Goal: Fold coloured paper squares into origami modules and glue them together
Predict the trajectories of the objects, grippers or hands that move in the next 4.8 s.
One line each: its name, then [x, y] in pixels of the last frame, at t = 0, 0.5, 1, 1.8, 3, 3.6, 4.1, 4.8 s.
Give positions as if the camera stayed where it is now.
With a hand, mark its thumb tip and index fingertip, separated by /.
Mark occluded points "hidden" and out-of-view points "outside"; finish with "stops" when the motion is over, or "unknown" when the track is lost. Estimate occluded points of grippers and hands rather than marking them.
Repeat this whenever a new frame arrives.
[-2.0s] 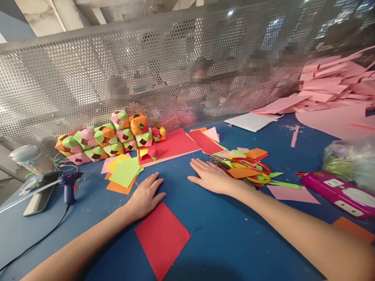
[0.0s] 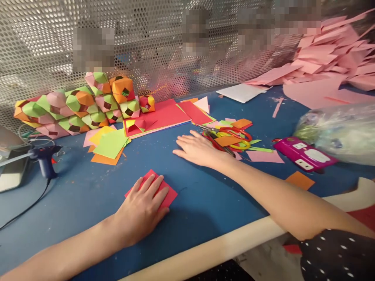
red paper square: [154, 195] [149, 188] [150, 188] [156, 191] [158, 182] [164, 163] [163, 166] [167, 167]
left hand: [166, 210]/[169, 191] [151, 182]/[149, 167] [152, 183]/[153, 175] [164, 200]/[162, 181] [148, 175]/[147, 164] [129, 168]/[130, 172] [141, 167]/[139, 165] [150, 170]/[150, 175]
right hand: [173, 153]/[174, 144] [175, 156]/[175, 144] [187, 137]/[183, 137] [175, 144]/[168, 144] [162, 173]/[153, 166] [169, 152]/[167, 144] [169, 154]/[166, 148] [169, 160]/[161, 158]

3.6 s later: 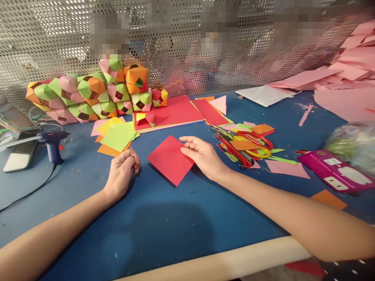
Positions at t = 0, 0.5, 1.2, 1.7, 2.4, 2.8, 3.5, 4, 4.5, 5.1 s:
left hand: [137, 161]/[138, 165] [150, 161]/[147, 159] [161, 166]/[160, 171] [170, 175]/[167, 182] [173, 180]/[168, 188] [175, 186]/[170, 192] [178, 191]/[172, 195] [175, 191]/[181, 191] [167, 182]/[171, 182] [167, 177]/[169, 167]
right hand: [181, 149]/[179, 140] [180, 151]/[177, 144] [181, 158]/[173, 155] [175, 176]/[172, 181] [176, 181]/[172, 184] [177, 185]/[176, 191] [177, 188]/[176, 194] [205, 141]/[211, 151] [208, 133]/[206, 137] [179, 168]/[177, 163]

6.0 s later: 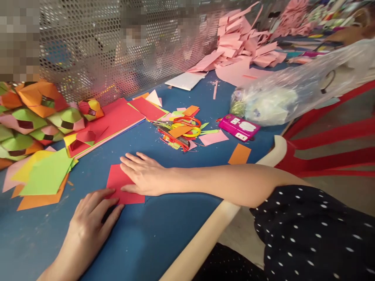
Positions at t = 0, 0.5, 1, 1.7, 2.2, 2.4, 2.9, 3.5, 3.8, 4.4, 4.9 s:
red paper square: [125, 184] [122, 188] [107, 194] [110, 193] [115, 202] [120, 213] [123, 200] [123, 197] [126, 203] [127, 210] [132, 206]
left hand: [120, 210]/[120, 202] [115, 207]/[116, 199] [103, 201]/[92, 184] [99, 200]/[93, 186] [98, 200]/[93, 188] [105, 204]/[101, 187] [97, 201]/[99, 186] [98, 203]/[108, 195] [101, 206]/[110, 199] [103, 213]/[112, 209] [104, 215]/[114, 210]
right hand: [122, 191]/[121, 166] [122, 188]/[122, 188] [114, 197]/[110, 196] [121, 179]/[115, 169] [121, 185]/[116, 173] [120, 190]/[115, 182] [122, 186]/[122, 186] [125, 178]/[117, 181] [128, 187]/[126, 192] [139, 206]/[135, 210] [146, 203]/[145, 208]

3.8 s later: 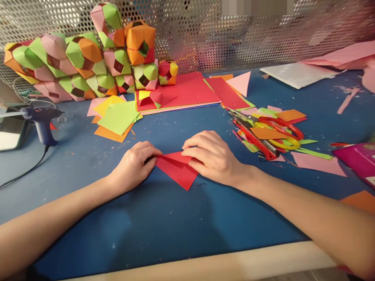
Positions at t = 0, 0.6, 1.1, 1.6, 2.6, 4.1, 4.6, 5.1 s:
red paper square: [182, 168] [182, 173] [187, 173] [188, 173] [188, 173] stops
left hand: [156, 157]/[164, 156] [158, 164]/[165, 165] [157, 167]/[167, 167] [158, 166]/[166, 167] [157, 165]/[166, 167] [179, 178]/[173, 180] [182, 186]/[184, 184] [188, 187]/[182, 182]
right hand: [189, 154]/[185, 158] [195, 177]/[189, 178] [204, 178]/[198, 182] [205, 181]/[197, 184] [206, 182]/[198, 184] [209, 191]/[201, 190] [200, 185]/[186, 175] [216, 179]/[203, 161]

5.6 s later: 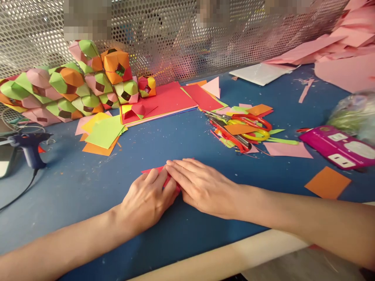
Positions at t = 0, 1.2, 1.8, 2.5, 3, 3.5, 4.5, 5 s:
red paper square: [172, 176] [173, 171] [171, 171] [166, 170] [174, 169] [176, 172] [175, 187] [175, 186]
left hand: [172, 192]/[175, 182] [159, 191]/[166, 179] [165, 189]/[162, 173] [158, 166]/[156, 165] [154, 163]/[152, 159] [151, 171]/[156, 160] [147, 176]/[157, 167] [147, 177]/[158, 166]
right hand: [184, 184]/[169, 167] [178, 184]/[183, 164] [183, 181]/[185, 160] [172, 163]/[173, 134] [181, 160]/[173, 140] [186, 162]/[180, 158] [186, 184]/[179, 187] [187, 193]/[186, 199]

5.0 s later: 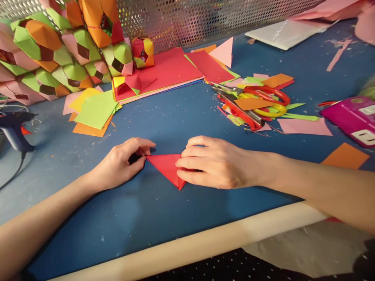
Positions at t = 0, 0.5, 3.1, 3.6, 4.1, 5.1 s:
left hand: [142, 159]/[154, 147] [142, 159]/[154, 147] [170, 178]/[169, 176] [178, 182]/[175, 177] [176, 183]/[164, 178] [177, 183]/[160, 172]
right hand: [186, 174]/[184, 180] [187, 178]/[185, 183] [196, 184]/[194, 183] [189, 173]/[182, 169] [219, 180]/[197, 172] [184, 182]/[173, 156]

